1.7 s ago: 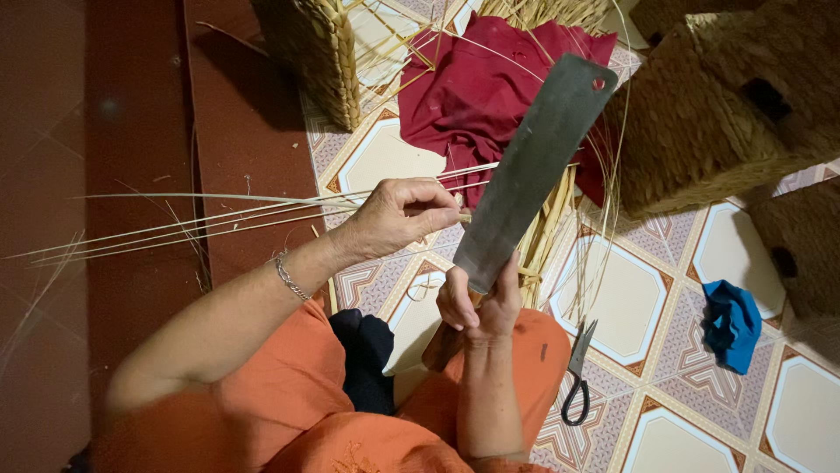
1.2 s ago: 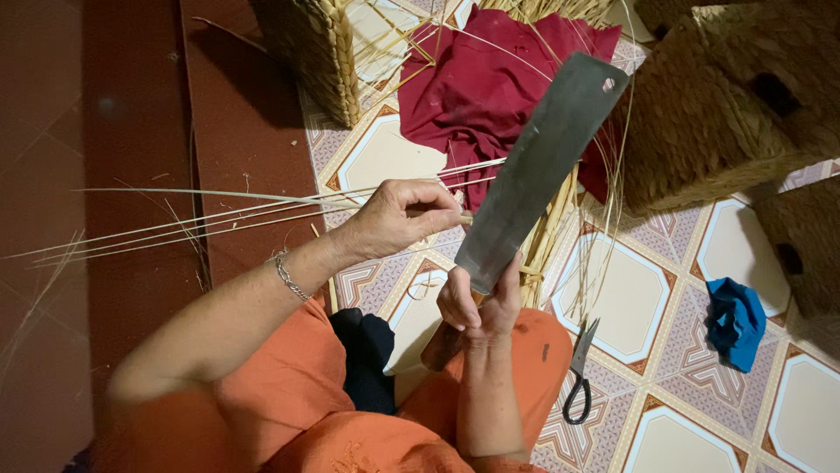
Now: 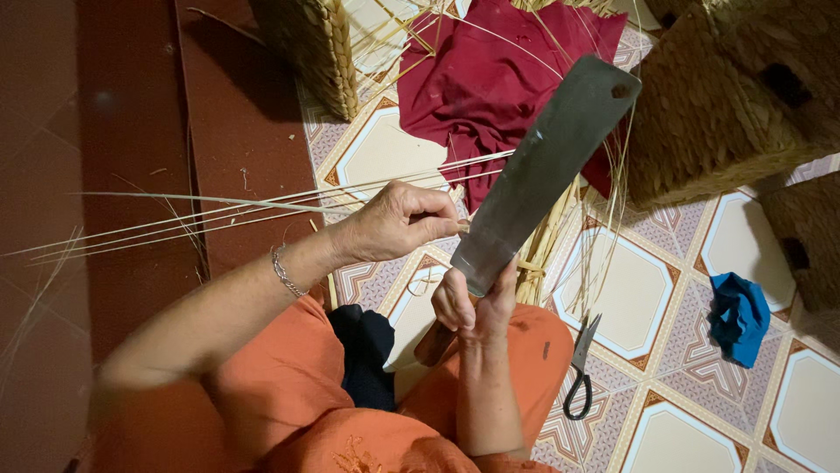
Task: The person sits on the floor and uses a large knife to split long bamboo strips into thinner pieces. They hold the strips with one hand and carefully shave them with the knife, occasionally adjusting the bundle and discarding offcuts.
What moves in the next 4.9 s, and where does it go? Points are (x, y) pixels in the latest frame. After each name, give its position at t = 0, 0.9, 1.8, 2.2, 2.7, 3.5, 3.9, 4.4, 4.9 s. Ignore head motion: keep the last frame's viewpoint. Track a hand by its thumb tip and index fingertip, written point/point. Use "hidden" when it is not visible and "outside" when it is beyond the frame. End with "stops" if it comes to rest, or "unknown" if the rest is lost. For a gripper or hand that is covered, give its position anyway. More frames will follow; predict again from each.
large cleaver knife: (524, 200) (533, 193) (528, 204) (521, 204) (537, 194) (528, 200) (500, 192) (488, 196) (534, 205)
long thin bamboo strip: (282, 205) (270, 216) (264, 196) (264, 195) (284, 213) (292, 221) (305, 229) (282, 219) (297, 229)
left hand: (459, 231)/(456, 234) (462, 229)/(450, 229) (473, 234)/(459, 235) (472, 237)/(447, 234) (462, 227)/(454, 235) (473, 225)/(464, 229) (473, 283)/(498, 218) (464, 233)/(474, 224) (448, 195)/(446, 195)
right hand: (522, 258)/(462, 229) (539, 253)/(464, 250) (533, 244)/(472, 240) (526, 241)/(473, 239) (544, 247)/(480, 246) (540, 236)/(490, 277) (515, 232)/(466, 238) (509, 226)/(458, 242) (548, 228)/(498, 233)

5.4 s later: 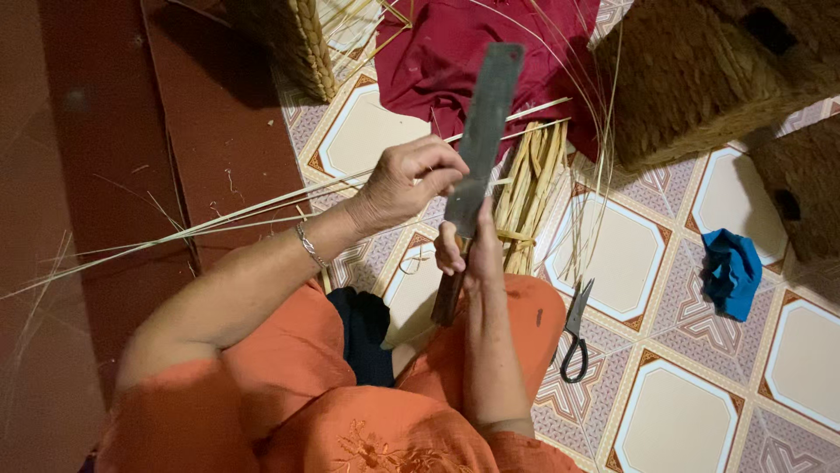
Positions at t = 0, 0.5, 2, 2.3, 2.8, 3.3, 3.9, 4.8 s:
large cleaver knife: (474, 171) (499, 168) (527, 172) (512, 168) (528, 171) (514, 170) (485, 171) (510, 168)
long thin bamboo strip: (282, 219) (288, 205) (289, 195) (296, 207) (285, 200) (283, 200) (287, 227) (298, 223)
left hand: (456, 173)/(460, 172) (437, 191)/(432, 196) (444, 199)/(446, 197) (455, 202)/(454, 210) (458, 209)/(457, 212) (454, 209)/(452, 212) (470, 221)/(468, 185) (425, 164)/(417, 179)
right hand: (493, 200)/(445, 199) (520, 204)/(458, 186) (541, 210)/(479, 190) (526, 211)/(464, 229) (528, 231)/(463, 205) (522, 220)/(452, 221) (502, 208)/(458, 260) (525, 195)/(476, 206)

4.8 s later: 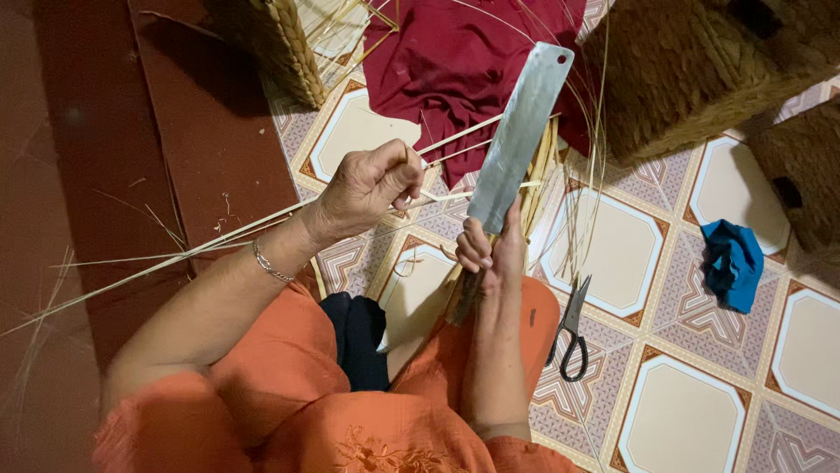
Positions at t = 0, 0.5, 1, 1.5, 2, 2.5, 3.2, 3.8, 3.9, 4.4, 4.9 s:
large cleaver knife: (505, 171) (500, 174) (531, 173) (469, 175) (518, 177) (592, 198) (569, 188) (563, 188) (565, 190) (591, 192) (623, 207)
long thin bamboo strip: (295, 230) (300, 225) (361, 200) (309, 240) (321, 232) (276, 172) (273, 143) (289, 158) stops
long pale bamboo strip: (282, 213) (282, 213) (282, 213) (282, 213) (282, 213) (282, 213) (282, 213) (317, 135) (320, 144) (355, 84) (348, 164)
left hand: (417, 168)/(411, 183) (410, 172)/(408, 187) (378, 142)/(384, 154) (451, 160)/(455, 171) (409, 221)/(409, 195) (349, 170)/(350, 178) (372, 125)/(364, 97) (377, 168)/(380, 170) (369, 168)/(371, 168) (380, 138)/(379, 143) (287, 166)/(285, 165)
right hand: (522, 197)/(473, 210) (515, 196)/(475, 206) (544, 198)/(494, 189) (487, 204)/(439, 218) (479, 202)/(486, 182) (596, 208)/(575, 197) (590, 202)/(553, 199) (583, 203)/(543, 205) (584, 204)/(550, 203) (600, 213)/(570, 179) (631, 234)/(599, 191)

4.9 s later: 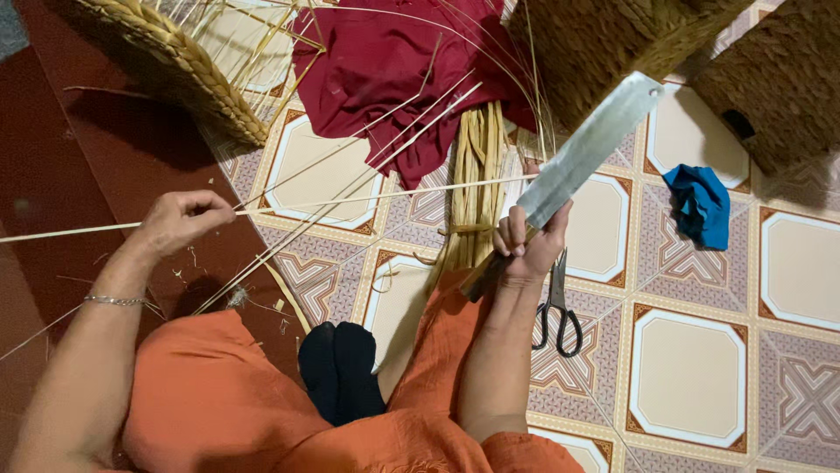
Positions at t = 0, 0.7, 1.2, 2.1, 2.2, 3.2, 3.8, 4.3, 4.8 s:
large cleaver knife: (562, 180) (428, 176) (404, 181) (407, 193) (407, 193) (413, 192) (426, 190) (426, 188) (420, 183)
long pale bamboo strip: (249, 213) (162, 269) (153, 270) (164, 270) (164, 270) (165, 267) (173, 289) (153, 284) (141, 278)
left hand: (231, 216)/(230, 215) (350, 216)/(348, 219) (356, 224)/(357, 222) (356, 242)/(357, 242) (355, 244)/(357, 243) (357, 246)/(353, 249) (353, 246)/(351, 246) (362, 240)/(349, 246) (370, 237)/(360, 239)
right hand: (576, 204)/(535, 170) (447, 229)/(395, 191) (425, 236)/(379, 253) (435, 243)/(363, 229) (434, 243)/(363, 230) (430, 256)/(362, 242) (450, 244)/(375, 228) (448, 233)/(365, 238) (444, 229)/(373, 243)

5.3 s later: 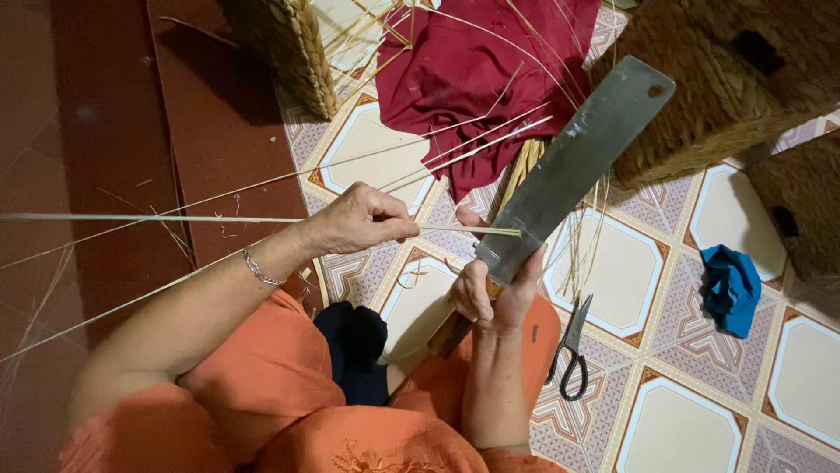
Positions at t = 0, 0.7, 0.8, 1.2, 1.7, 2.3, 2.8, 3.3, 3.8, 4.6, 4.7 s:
large cleaver knife: (543, 200) (476, 194) (471, 195) (517, 193) (523, 193) (458, 176) (502, 188) (539, 194) (424, 212) (480, 189) (496, 189)
long pale bamboo strip: (262, 219) (266, 224) (265, 227) (275, 217) (285, 210) (296, 221) (326, 219) (345, 207) (381, 210) (435, 198) (430, 197)
left hand: (414, 231)/(403, 238) (425, 230)/(416, 239) (426, 230)/(419, 237) (402, 217)/(400, 228) (405, 214)/(403, 223) (478, 224)/(483, 207) (415, 135)/(425, 138) (324, 73)/(345, 85) (446, 142)/(456, 140) (442, 155)/(437, 153) (420, 132)/(415, 140)
right hand: (552, 250)/(461, 215) (498, 239)/(424, 222) (489, 238)/(422, 219) (531, 233)/(466, 208) (534, 234)/(462, 212) (479, 229)/(440, 274) (522, 208)/(481, 221) (559, 211)/(510, 213) (443, 203)/(417, 255) (498, 197)/(463, 208) (516, 197)/(478, 204)

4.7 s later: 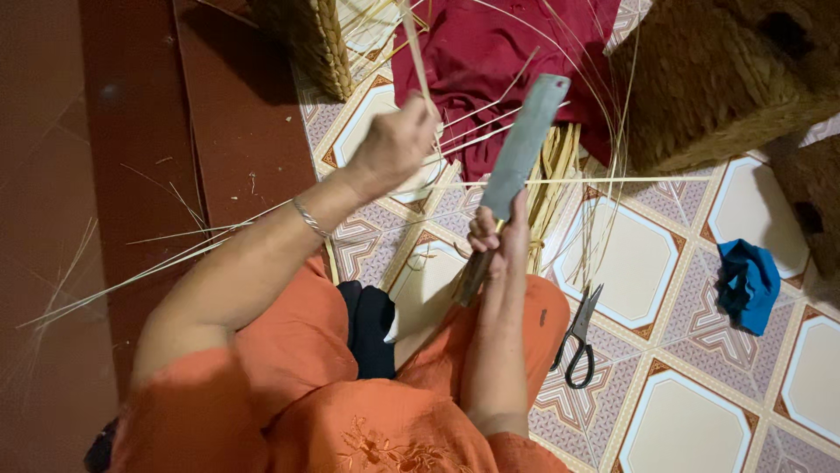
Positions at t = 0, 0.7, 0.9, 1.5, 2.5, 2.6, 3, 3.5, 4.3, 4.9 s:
large cleaver knife: (508, 180) (501, 173) (441, 186) (431, 211) (515, 185) (527, 188) (456, 182) (422, 192) (480, 186) (441, 190)
long pale bamboo strip: (440, 185) (516, 178) (483, 186) (488, 190) (469, 185) (478, 185) (484, 172) (483, 177) (445, 178) (456, 180)
left hand: (432, 118)/(427, 126) (413, 87)/(420, 96) (435, 105)/(437, 110) (474, 150)/(469, 115) (358, 65)/(366, 78) (331, 55)/(342, 66) (423, 91)/(430, 100) (463, 194)/(458, 163) (366, 63)/(370, 77) (448, 125)/(448, 130)
right hand: (528, 189)/(488, 194) (516, 188)/(467, 181) (462, 194)/(423, 205) (454, 194)/(423, 230) (535, 196)/(496, 193) (546, 195)/(506, 188) (474, 187)/(434, 203) (436, 195)/(416, 235) (498, 188)/(463, 194) (463, 186)/(437, 234)

